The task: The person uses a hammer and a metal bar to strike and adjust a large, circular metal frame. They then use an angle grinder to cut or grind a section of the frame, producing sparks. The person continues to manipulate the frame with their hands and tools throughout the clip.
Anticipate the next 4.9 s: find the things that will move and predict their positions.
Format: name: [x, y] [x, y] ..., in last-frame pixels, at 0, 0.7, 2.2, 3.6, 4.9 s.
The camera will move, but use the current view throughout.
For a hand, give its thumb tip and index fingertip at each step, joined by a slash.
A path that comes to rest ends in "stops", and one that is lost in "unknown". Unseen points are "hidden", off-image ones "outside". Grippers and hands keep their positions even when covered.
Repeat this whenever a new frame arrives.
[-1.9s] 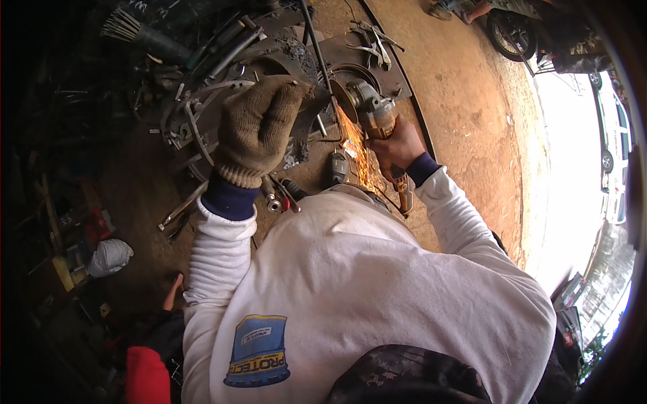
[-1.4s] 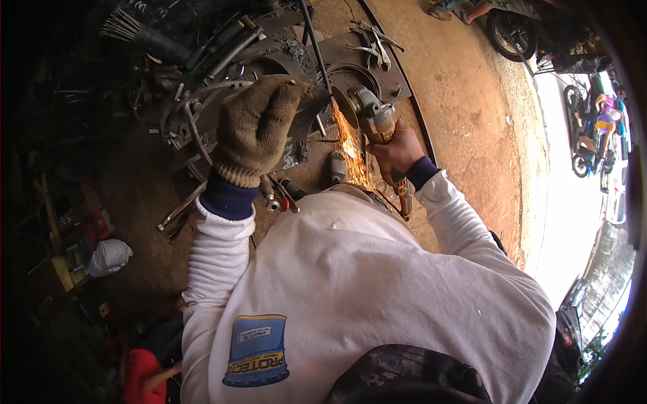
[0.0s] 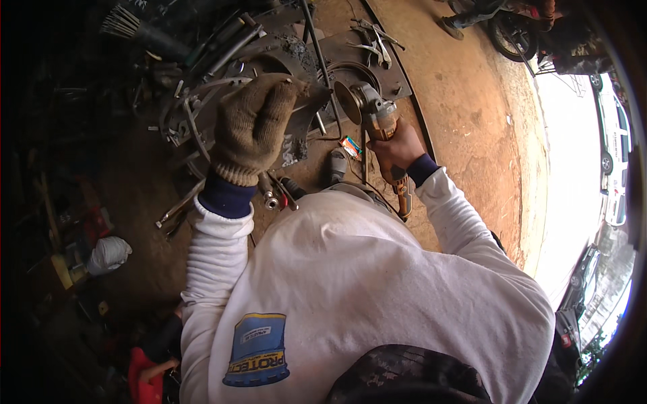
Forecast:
angle grinder: [379, 118] [379, 120] [426, 209] [302, 189] hidden
curved metal rod: [304, 86] [299, 90] [348, 236] hidden hidden
left hand: [291, 87]/[291, 81] [280, 90]/[284, 87] [357, 222]/[357, 206] [316, 210]/[304, 203] [275, 257]/[275, 250]
right hand: [370, 143]/[380, 125] [373, 143]/[381, 124] [435, 176]/[438, 158] [285, 164]/[304, 153] [317, 142]/[321, 120]

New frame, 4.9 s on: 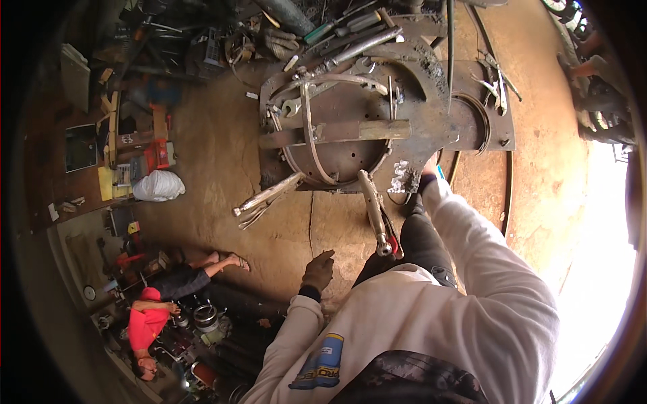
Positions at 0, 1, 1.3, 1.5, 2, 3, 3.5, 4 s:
curved metal rod: hidden [147, 187] [210, 101] [256, 73] [294, 64] [305, 73] stops
left hand: [331, 261]/[333, 254] [81, 208]/[74, 172] [160, 105]/[156, 89] [217, 88]/[226, 76] [269, 99]/[274, 87] stops
right hand: [412, 164]/[423, 144] [253, 164]/[211, 99] [280, 99]/[270, 90] [305, 80]/[306, 70] [331, 61]/[335, 55] [348, 73]/[350, 62] [346, 66]/[345, 61] [353, 71]/[349, 67]

